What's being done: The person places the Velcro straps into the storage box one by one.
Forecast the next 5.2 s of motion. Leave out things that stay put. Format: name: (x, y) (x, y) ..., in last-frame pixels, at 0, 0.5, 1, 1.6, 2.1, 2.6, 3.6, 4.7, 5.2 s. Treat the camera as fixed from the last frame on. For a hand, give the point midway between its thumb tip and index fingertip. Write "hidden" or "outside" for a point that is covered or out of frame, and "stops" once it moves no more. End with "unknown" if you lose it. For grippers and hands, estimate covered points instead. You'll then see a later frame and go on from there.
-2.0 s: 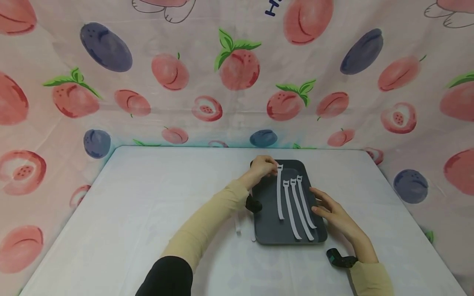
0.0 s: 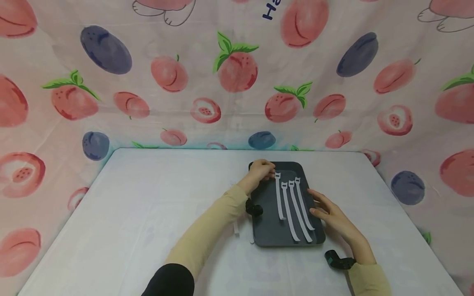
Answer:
white Velcro strap: (236, 223) (236, 223) (236, 223) (236, 223) (236, 223) (236, 223) (236, 223) (231, 205) (230, 202)
left hand: (275, 166) (276, 162) (272, 160) (260, 164) (245, 172) (230, 175) (230, 178) (234, 181) (236, 180)

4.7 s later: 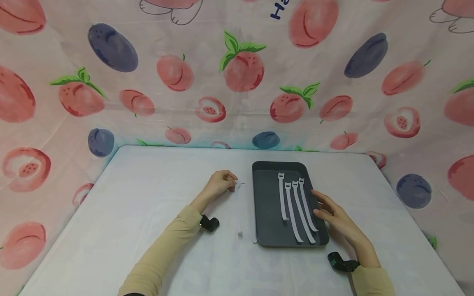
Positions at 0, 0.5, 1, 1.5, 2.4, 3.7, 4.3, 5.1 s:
white Velcro strap: (238, 210) (238, 208) (238, 207) (238, 208) (236, 211) (246, 224) (263, 224) (274, 209)
left hand: (238, 181) (240, 180) (241, 180) (237, 180) (234, 179) (247, 184) (262, 182) (272, 172)

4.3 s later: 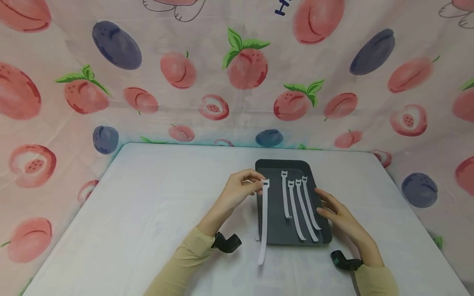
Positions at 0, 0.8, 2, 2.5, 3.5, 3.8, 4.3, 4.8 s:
white Velcro strap: (265, 222) (277, 208) (279, 207) (278, 209) stops
left hand: (265, 181) (275, 171) (279, 178) (278, 179) (274, 173) (270, 171) (252, 170) (244, 172)

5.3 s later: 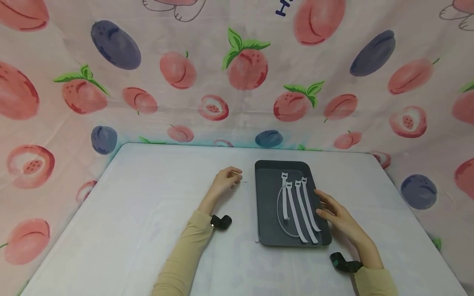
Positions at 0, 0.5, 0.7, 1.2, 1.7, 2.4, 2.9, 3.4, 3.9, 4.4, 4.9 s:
white Velcro strap: (253, 212) (253, 212) (253, 212) (253, 212) (253, 212) (253, 210) (253, 209) (251, 205) stops
left hand: (242, 174) (245, 177) (246, 177) (246, 180) (246, 179) (247, 177) (248, 176) (249, 172) (249, 170) stops

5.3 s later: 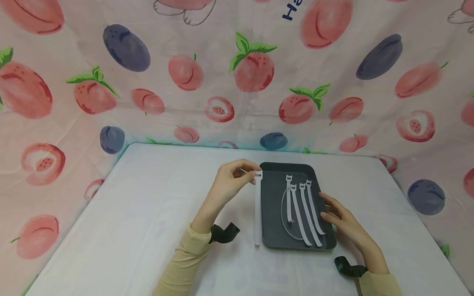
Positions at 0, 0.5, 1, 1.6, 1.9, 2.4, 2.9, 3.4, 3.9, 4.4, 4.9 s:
white Velcro strap: (258, 208) (267, 211) (274, 204) (275, 201) (272, 205) (270, 205) stops
left hand: (259, 171) (271, 172) (278, 166) (279, 165) (274, 168) (271, 171) (270, 172) (269, 174) (269, 173) (268, 170) (260, 172)

